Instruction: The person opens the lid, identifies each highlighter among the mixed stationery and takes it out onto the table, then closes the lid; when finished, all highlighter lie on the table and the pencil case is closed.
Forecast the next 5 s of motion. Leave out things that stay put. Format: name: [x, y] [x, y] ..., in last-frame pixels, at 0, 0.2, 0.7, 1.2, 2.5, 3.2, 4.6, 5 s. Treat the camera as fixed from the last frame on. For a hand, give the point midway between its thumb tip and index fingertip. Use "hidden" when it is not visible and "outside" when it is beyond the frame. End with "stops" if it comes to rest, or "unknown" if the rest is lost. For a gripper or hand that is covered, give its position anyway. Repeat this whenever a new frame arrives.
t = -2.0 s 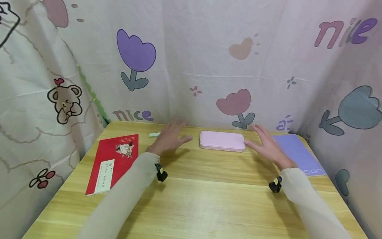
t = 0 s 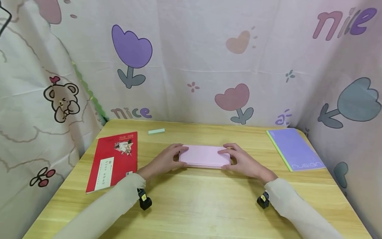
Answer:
pink pencil case: [205, 157] [204, 156] [202, 156] [201, 155] [202, 153] [203, 150] [203, 149] [200, 149]
left hand: [185, 158] [183, 158] [188, 158] [187, 158] [186, 143] [176, 138] [184, 155] [181, 156]
right hand: [218, 161] [215, 161] [209, 158] [209, 158] [225, 146] [216, 150] [207, 154] [204, 154]

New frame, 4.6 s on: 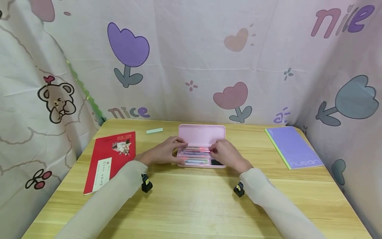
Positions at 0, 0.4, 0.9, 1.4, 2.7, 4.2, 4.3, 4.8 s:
purple highlighter: hidden hidden hidden hidden [228, 143] [243, 154] stops
right hand: [206, 153] [203, 153] [201, 156] [198, 155] [236, 144] [250, 157] [250, 156] [225, 152]

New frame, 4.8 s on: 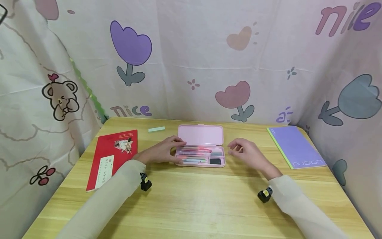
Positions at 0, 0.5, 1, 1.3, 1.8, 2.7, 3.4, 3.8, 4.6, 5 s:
pale blue-white highlighter: [194, 160] [194, 160] [194, 160] [194, 160] [194, 160] [223, 148] [245, 162] stops
right hand: [226, 151] [200, 163] [199, 163] [199, 163] [200, 161] [230, 152] [255, 165] stops

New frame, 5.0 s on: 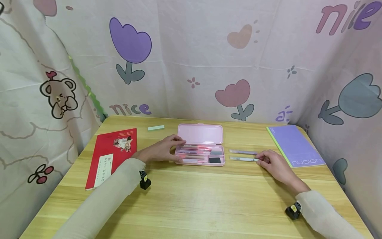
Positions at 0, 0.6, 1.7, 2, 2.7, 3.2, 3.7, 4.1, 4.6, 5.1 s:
pink highlighter: [193, 161] [193, 161] [193, 161] [192, 160] [195, 159] [227, 154] [245, 165] stops
right hand: [254, 162] [253, 156] [198, 165] [198, 163] [201, 160] [235, 156] [253, 167] [253, 169] [257, 169] [257, 169]

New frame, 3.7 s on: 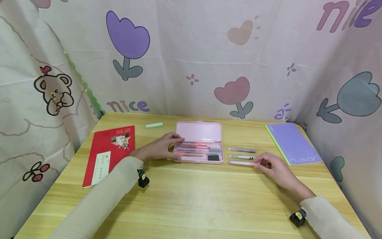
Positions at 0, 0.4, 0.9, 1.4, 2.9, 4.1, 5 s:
right hand: [252, 165] [252, 167] [255, 167] [255, 167] [216, 152] [196, 160] [206, 155]

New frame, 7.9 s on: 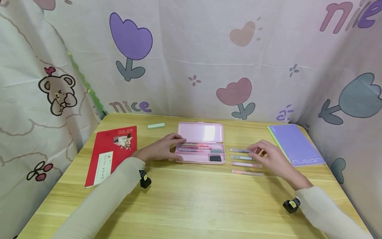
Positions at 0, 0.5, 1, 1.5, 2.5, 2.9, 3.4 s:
peach highlighter: [197, 145] [197, 145] [197, 145] [195, 146] [229, 144] [247, 169] [249, 181]
right hand: [246, 154] [216, 148] [202, 149] [199, 149] [240, 147] [259, 172] [261, 183]

